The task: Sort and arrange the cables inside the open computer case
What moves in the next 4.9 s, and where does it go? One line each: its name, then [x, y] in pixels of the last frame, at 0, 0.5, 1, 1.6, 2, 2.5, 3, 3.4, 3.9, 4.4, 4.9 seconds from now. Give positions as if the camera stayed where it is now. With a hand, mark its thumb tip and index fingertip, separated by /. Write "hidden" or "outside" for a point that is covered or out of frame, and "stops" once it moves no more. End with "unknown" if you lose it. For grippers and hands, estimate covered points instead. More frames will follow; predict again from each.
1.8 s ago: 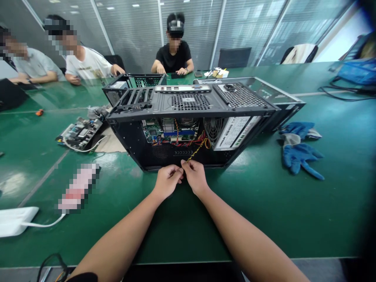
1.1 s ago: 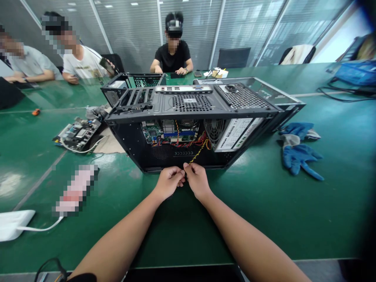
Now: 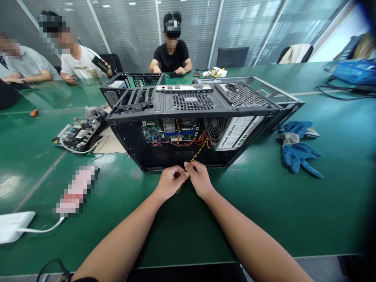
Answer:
left hand: [189, 174]/[185, 179] [185, 170]/[186, 179] [186, 172]/[186, 178] [185, 171]/[187, 174] stops

